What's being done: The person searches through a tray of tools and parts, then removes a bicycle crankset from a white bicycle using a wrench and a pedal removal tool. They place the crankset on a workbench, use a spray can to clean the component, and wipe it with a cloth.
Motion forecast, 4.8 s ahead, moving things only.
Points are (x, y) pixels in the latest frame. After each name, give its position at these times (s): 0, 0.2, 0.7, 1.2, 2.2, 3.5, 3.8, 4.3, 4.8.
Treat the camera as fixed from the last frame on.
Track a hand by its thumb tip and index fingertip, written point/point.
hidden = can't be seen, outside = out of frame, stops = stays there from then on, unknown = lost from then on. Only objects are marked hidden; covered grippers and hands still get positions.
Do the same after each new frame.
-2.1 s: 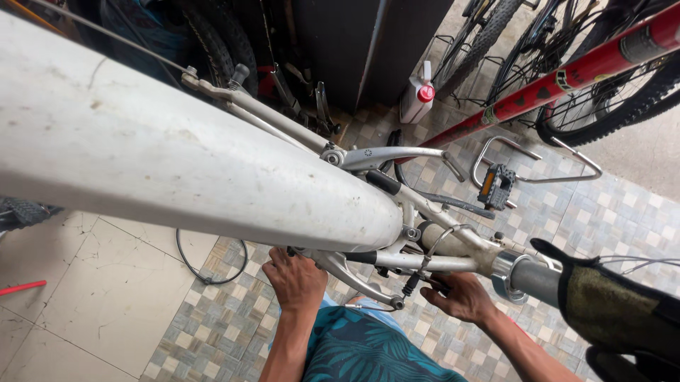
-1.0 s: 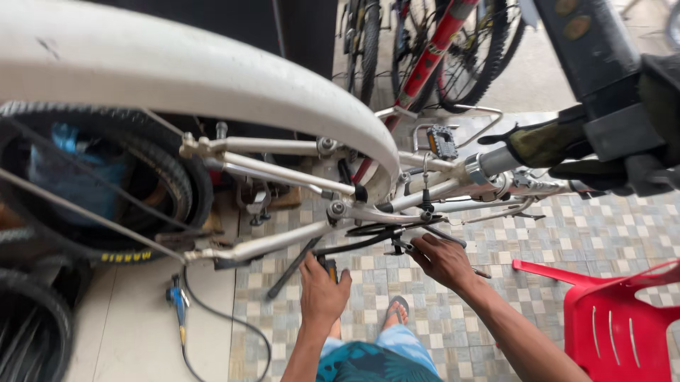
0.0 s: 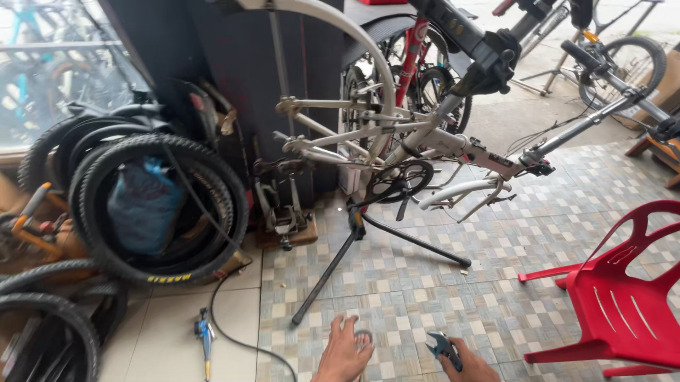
adjustable wrench with brown handle: (449, 354) outside outside outside outside hidden hidden hidden hidden
left hand: (372, 347)/(354, 318) outside/(343, 377) outside outside outside unknown
right hand: (443, 356)/(451, 339) outside outside outside outside unknown

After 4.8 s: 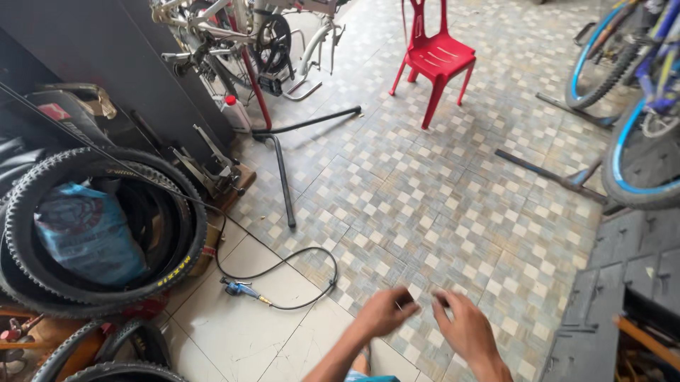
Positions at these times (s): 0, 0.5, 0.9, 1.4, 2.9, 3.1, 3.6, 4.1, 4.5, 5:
crank puller with black handle: hidden hidden (280, 50) (280, 50) (280, 54) (276, 68) (279, 52) (272, 60) (274, 61) (283, 26)
left hand: (418, 307)/(410, 304) (362, 156)/(358, 158) (315, 83)/(310, 90) (258, 69)/(251, 90) (254, 77)/(261, 89) (253, 76)/(262, 89) (252, 75)/(261, 90) (253, 76)/(263, 89) (253, 74)/(263, 87) (252, 72)/(258, 84)
right hand: (439, 304)/(440, 295) (393, 147)/(393, 144) (348, 77)/(345, 77) (297, 63)/(297, 55) (287, 48)/(285, 46) (278, 69)/(273, 72) (281, 53)/(276, 49) (281, 56)/(275, 55) (285, 60)/(279, 60) (284, 34)/(278, 22)

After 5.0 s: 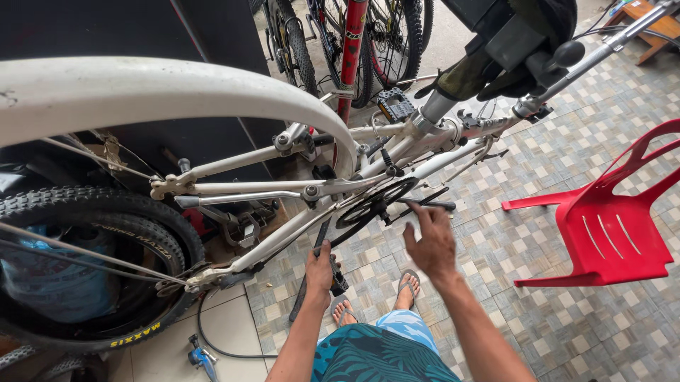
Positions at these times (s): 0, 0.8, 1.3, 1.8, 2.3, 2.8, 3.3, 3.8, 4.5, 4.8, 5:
black crankset with chainring and pedal: (376, 204) (378, 200) (381, 217) (384, 207) (378, 205) (373, 202) (368, 202) (369, 195) (371, 193) (372, 192) (371, 182)
crank puller with black handle: (412, 208) (405, 210) (389, 232) (376, 251) (378, 226) (379, 219) (385, 216) (398, 212) (415, 206) (412, 188) (410, 187)
left hand: (326, 242)/(329, 249) (357, 236)/(347, 241) (365, 247)/(359, 242) (341, 249)/(352, 252) (322, 248)/(344, 246) (340, 266)/(338, 256) (380, 246)/(365, 229) (368, 248)/(342, 237) (361, 257)/(356, 256) (351, 240)/(346, 249) (351, 225)/(340, 228)
right hand: (405, 227)/(408, 203) (414, 195)/(426, 200) (368, 236)/(368, 234) (374, 237)/(373, 231) (363, 237)/(352, 244) (367, 241)/(377, 241) (405, 215)/(412, 215) (401, 217)/(404, 220) (413, 210)/(428, 200) (412, 199)/(422, 191) (412, 190)/(423, 183)

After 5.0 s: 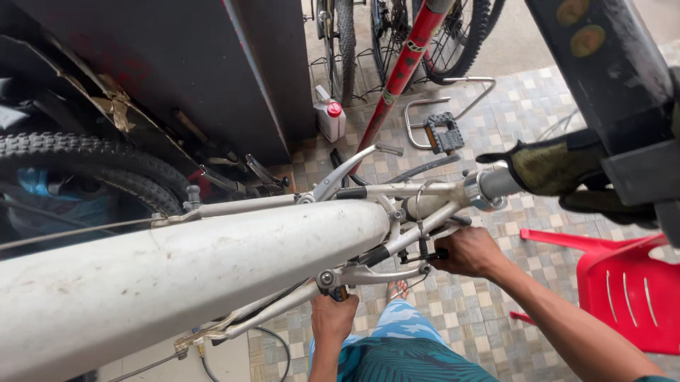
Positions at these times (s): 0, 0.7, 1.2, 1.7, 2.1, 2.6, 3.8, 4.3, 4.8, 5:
black crankset with chainring and pedal: (388, 253) (408, 258) (389, 251) (397, 269) (393, 269) (387, 272) (394, 267) stops
crank puller with black handle: (431, 256) (404, 274) (387, 285) (391, 289) (387, 296) (395, 308) (393, 284) (401, 302) (370, 301) (400, 295)
left hand: (352, 293)/(338, 289) (393, 283)/(378, 268) (366, 296)/(348, 280) (313, 318)/(338, 315) (306, 314)/(337, 317) (316, 319)/(327, 324) (338, 320)/(324, 306) (313, 317)/(322, 299) stops
right hand: (433, 262)/(448, 256) (416, 281)/(403, 269) (378, 290)/(380, 279) (384, 293)/(366, 294) (382, 298)/(352, 305) (409, 309)/(394, 316) (385, 288)/(377, 284) (399, 327)/(394, 300) (371, 318)/(365, 302) (403, 321)/(398, 305)

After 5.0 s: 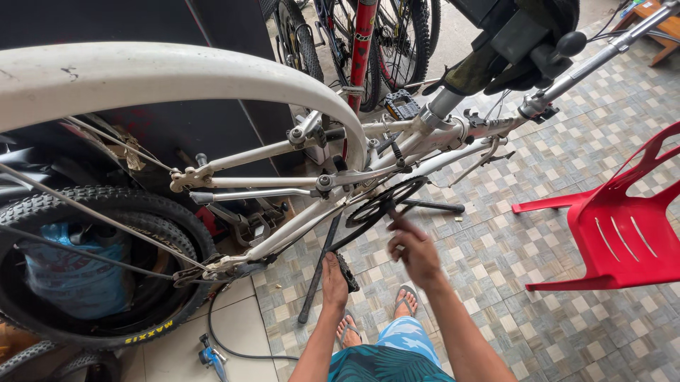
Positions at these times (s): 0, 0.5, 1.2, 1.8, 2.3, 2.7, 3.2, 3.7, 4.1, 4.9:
black crankset with chainring and pedal: (386, 203) (388, 201) (385, 199) (403, 259) (399, 279) (408, 301) (353, 340) outside outside hidden
crank puller with black handle: (394, 214) (391, 211) (391, 210) (391, 222) (391, 236) (388, 247) (346, 322) outside outside hidden
left hand: (330, 255)/(333, 251) (338, 247)/(341, 249) (353, 249)/(347, 244) (354, 302)/(344, 297) (354, 317)/(345, 309) (354, 339)/(342, 332) outside outside outside unknown
right hand: (401, 234)/(395, 225) (392, 208)/(394, 223) (398, 204)/(388, 214) (403, 271)/(398, 267) (399, 283)/(392, 267) (414, 294)/(395, 289) (360, 356)/(348, 338) outside outside unknown

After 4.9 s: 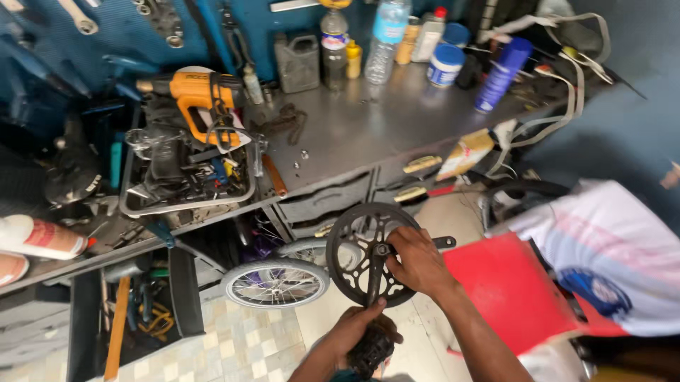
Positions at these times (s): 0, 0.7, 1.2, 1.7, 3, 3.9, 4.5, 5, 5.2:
adjustable wrench with brown handle: (272, 172) (272, 172) (272, 172) (281, 147) (396, 147) (381, 155) (383, 153) (385, 151) (389, 158)
black crankset with chainring and pedal: (376, 255) (309, 108) (297, 68) (300, 62) (323, 72) (334, 84) (335, 81) (332, 71) (318, 74)
crank puller with black handle: (423, 245) (340, 85) (319, 38) (321, 31) (351, 53) (364, 68) (367, 68) (364, 56) (347, 58)
left hand: (381, 300)/(387, 329) (339, 144)/(343, 161) (341, 89)/(353, 103) (343, 80)/(356, 93) (351, 100)/(355, 115) (355, 116)/(360, 123) (351, 114)/(356, 122) (350, 103)/(357, 110) (348, 104)/(354, 117)
right hand: (392, 261)/(391, 248) (347, 145)/(342, 138) (296, 133)/(286, 124) (293, 95)/(284, 103) (371, 77)/(365, 85) (352, 86)/(347, 96) (350, 83)/(356, 95) (354, 79)/(355, 90) (361, 82)/(360, 93)

